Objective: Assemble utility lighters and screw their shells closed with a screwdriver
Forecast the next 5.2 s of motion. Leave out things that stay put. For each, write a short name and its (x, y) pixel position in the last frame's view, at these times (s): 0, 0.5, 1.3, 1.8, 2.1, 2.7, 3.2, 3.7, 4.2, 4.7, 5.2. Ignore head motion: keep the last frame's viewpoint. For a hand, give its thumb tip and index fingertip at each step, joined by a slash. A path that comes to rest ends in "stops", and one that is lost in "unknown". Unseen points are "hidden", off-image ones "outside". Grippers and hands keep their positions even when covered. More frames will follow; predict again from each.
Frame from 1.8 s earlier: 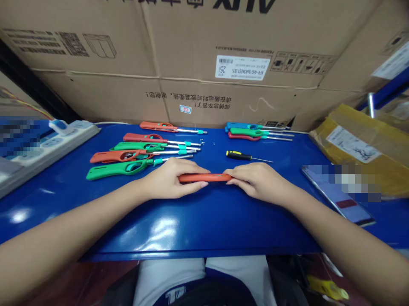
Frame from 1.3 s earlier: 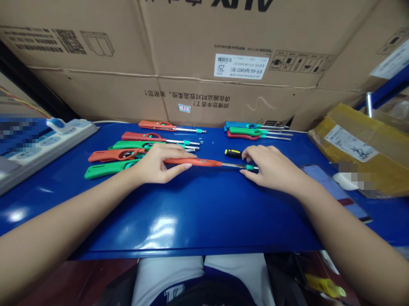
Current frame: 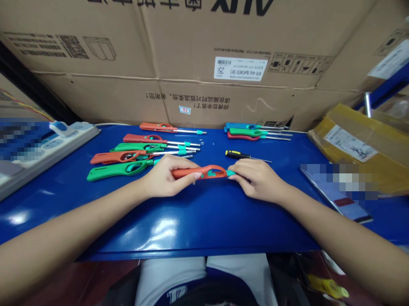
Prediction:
orange utility lighter: (213, 173) (218, 159) (232, 179) (233, 181) (233, 182) (240, 186) stops
black and yellow screwdriver: (241, 156) (241, 156) (238, 154) (244, 149) (236, 156) (254, 148) (250, 155) (248, 157) (231, 153) (207, 159) (210, 163)
left hand: (202, 176)/(201, 179) (193, 147)/(189, 164) (207, 187)/(215, 171) (210, 193)/(215, 180) (207, 193)/(217, 180) (214, 195)/(220, 183) (214, 185)/(216, 178) (213, 184)/(216, 184) (214, 186)/(215, 187) (218, 202)/(223, 181) (216, 197)/(223, 185)
right hand: (230, 176)/(226, 176) (236, 167)/(235, 168) (239, 157)/(235, 147) (240, 154)/(242, 140) (232, 159)/(225, 152) (257, 139)/(257, 142) (255, 142)/(254, 148) (253, 144)/(253, 149) (237, 140)/(243, 146) (228, 139)/(235, 148) (230, 145)/(236, 154)

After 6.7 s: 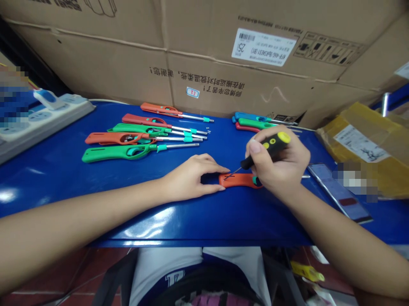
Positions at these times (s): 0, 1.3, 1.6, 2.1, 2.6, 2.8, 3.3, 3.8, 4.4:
orange utility lighter: (246, 180) (243, 179) (240, 180) (238, 180) (234, 181) (236, 178) (238, 179) (232, 180) (240, 177)
black and yellow screwdriver: (261, 152) (258, 154) (260, 152) (260, 158) (272, 164) (262, 158) (259, 156) (260, 162) (264, 153)
right hand: (249, 142)/(254, 149) (253, 158)/(253, 134) (260, 158)/(253, 121) (249, 157)/(247, 137) (247, 163)/(254, 149) (260, 167)/(253, 133) (254, 160)/(248, 138) (242, 169)/(244, 149) (266, 155)/(253, 137)

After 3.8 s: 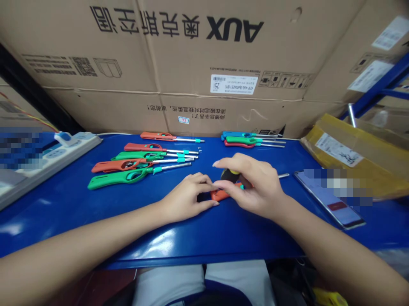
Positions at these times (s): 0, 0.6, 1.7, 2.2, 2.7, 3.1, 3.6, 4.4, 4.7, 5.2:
orange utility lighter: (222, 195) (229, 191) (225, 192) (227, 189) (228, 188) (227, 189) (222, 192) (221, 192) (225, 190) (225, 189)
black and yellow screwdriver: (229, 178) (231, 170) (235, 170) (233, 170) (230, 171) (229, 170) (234, 175) (224, 176) (228, 171) (227, 171)
right hand: (216, 184)/(215, 168) (233, 171)/(220, 158) (220, 178)/(220, 162) (229, 171)/(221, 154) (230, 172)/(215, 155) (230, 169)/(217, 153) (219, 178)/(216, 167) (218, 183)/(207, 163) (227, 177)/(212, 151) (224, 172)/(215, 151)

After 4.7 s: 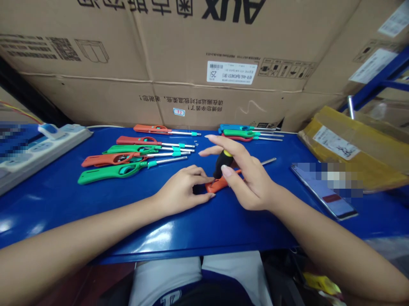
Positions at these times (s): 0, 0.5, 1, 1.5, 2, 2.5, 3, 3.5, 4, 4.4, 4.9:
orange utility lighter: (221, 184) (221, 183) (219, 186) (218, 185) (230, 180) (227, 188) (227, 186) (227, 186) (230, 152) (255, 140) (243, 143)
black and yellow screwdriver: (223, 164) (222, 163) (221, 167) (226, 169) (236, 170) (244, 164) (240, 160) (236, 158) (259, 161) (250, 160) (250, 143)
left hand: (213, 194)/(216, 187) (212, 194)/(216, 185) (212, 195)/(215, 187) (213, 193)/(217, 185) (215, 191)/(216, 185) (216, 195)/(217, 187) (216, 195)/(218, 186) (216, 195)/(216, 186) (222, 159)/(221, 157) (226, 148)/(227, 146) (199, 151)/(197, 149)
right hand: (223, 170)/(206, 143) (220, 165)/(210, 142) (215, 170)/(206, 156) (212, 176)/(207, 163) (211, 178)/(205, 158) (216, 168)/(215, 155) (215, 164)/(217, 150) (217, 163)/(216, 147) (253, 127)/(247, 136) (243, 135)/(239, 139) (234, 147)/(244, 140)

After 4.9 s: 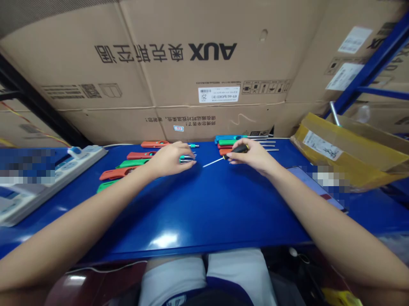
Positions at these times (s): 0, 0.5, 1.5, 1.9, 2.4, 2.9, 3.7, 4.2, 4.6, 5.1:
black and yellow screwdriver: (234, 152) (237, 159) (229, 161) stops
green lighter shell cover half: (106, 185) (121, 185) (191, 196) (197, 193) (196, 183) (197, 180) (196, 179) (197, 177) (200, 176) (196, 174)
left hand: (195, 161)/(193, 160) (151, 181)/(153, 174) (183, 208)/(188, 190) (192, 201)/(195, 192) (193, 199)/(198, 183) (190, 182)/(195, 180) (191, 179)/(194, 179) (190, 177)/(193, 175) (192, 180)/(194, 173) (188, 183)/(189, 177)
right hand: (223, 156)/(233, 149) (240, 162)/(239, 162) (213, 208)/(209, 191) (212, 205)/(211, 192) (214, 187)/(210, 188) (213, 181)/(210, 177) (208, 182)/(213, 179) (206, 187)/(208, 183) (220, 177)/(217, 175) (220, 185)/(223, 180)

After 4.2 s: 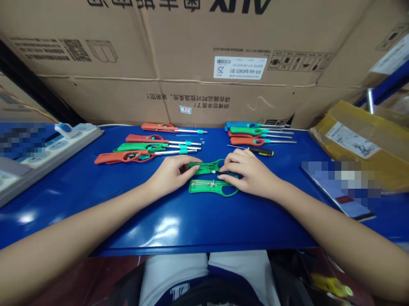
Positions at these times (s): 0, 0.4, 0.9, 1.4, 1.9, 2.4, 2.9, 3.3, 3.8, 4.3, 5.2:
green lighter shell cover half: (208, 167) (211, 166) (207, 164) (219, 200) (223, 201) stops
green lighter shell base half: (214, 188) (214, 188) (214, 188) (214, 188) (216, 183) (216, 183) (216, 185) (218, 182) (218, 182) (215, 176) (216, 173)
clear lighter fuel tank: (204, 184) (204, 184) (204, 184) (204, 184) (207, 179) (206, 176) (205, 180) (201, 172) (207, 168) (207, 165) (201, 165)
metal lighter nozzle with wired igniter: (248, 187) (248, 187) (248, 187) (272, 187) (279, 177) (276, 176) (277, 176) (230, 175) (230, 174) (230, 174) (234, 159)
teal lighter trigger: (230, 176) (230, 176) (230, 176) (230, 176) hidden hidden hidden hidden (230, 163) (236, 180) (239, 186)
left hand: (200, 167)/(203, 164) (202, 171)/(204, 162) (198, 173)/(197, 166) (202, 208)/(209, 197) (208, 180)/(209, 178) (210, 181)/(210, 176) (208, 184)/(208, 181) (206, 175)/(205, 171) (210, 187)/(212, 172) (207, 180)/(207, 173) (201, 169)/(203, 164)
right hand: (219, 179)/(220, 175) (234, 169)/(231, 166) (235, 178)/(238, 173) (244, 176)/(244, 179) (223, 181)/(223, 178) (221, 179)/(223, 179) (224, 182)/(229, 187) (227, 178)/(224, 174) (231, 165)/(233, 165) (235, 182)/(234, 181) (236, 157)/(236, 161)

